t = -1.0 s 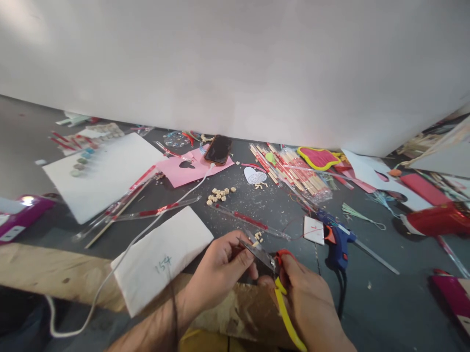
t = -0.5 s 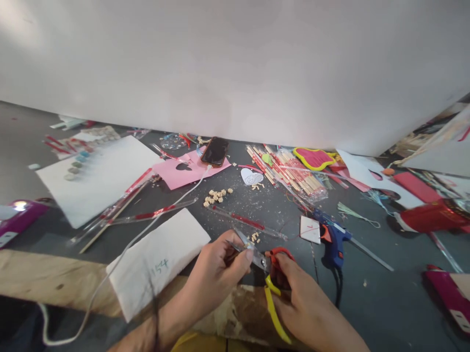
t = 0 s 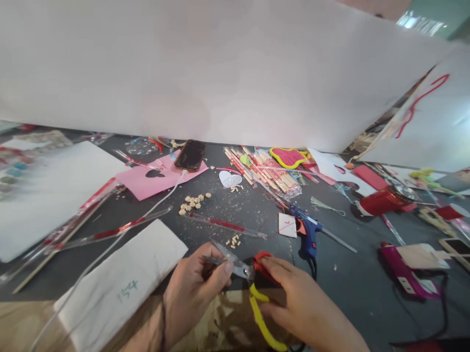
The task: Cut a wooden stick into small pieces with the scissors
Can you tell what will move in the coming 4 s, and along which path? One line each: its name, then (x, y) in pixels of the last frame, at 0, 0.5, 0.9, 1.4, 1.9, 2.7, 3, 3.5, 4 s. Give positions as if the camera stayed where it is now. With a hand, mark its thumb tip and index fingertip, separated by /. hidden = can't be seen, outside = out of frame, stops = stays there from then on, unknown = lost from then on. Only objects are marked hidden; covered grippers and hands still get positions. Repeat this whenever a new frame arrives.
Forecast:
scissors with red and yellow handles: (252, 278) (247, 274) (247, 275) (243, 270) (252, 269) (249, 274) (252, 276) (250, 279) (254, 275)
blue hot glue gun: (306, 230) (310, 232) (322, 221) (314, 222) stops
small white square card: (287, 225) (287, 225) (303, 216) (296, 216) stops
left hand: (228, 260)/(223, 271) (224, 257)/(221, 271) (222, 257)/(220, 272) (222, 253)/(220, 263) (223, 255)/(229, 261) (217, 247)/(216, 255) (219, 246)/(222, 253) (219, 246)/(221, 255) (222, 249)/(223, 256)
right hand: (266, 301)/(256, 264) (306, 244)/(306, 232) (315, 232)/(321, 221) (261, 289)/(258, 254) (257, 287)/(253, 262) (240, 296)/(241, 297) (246, 293)/(240, 295) (235, 299)/(237, 296) (242, 310)/(250, 262)

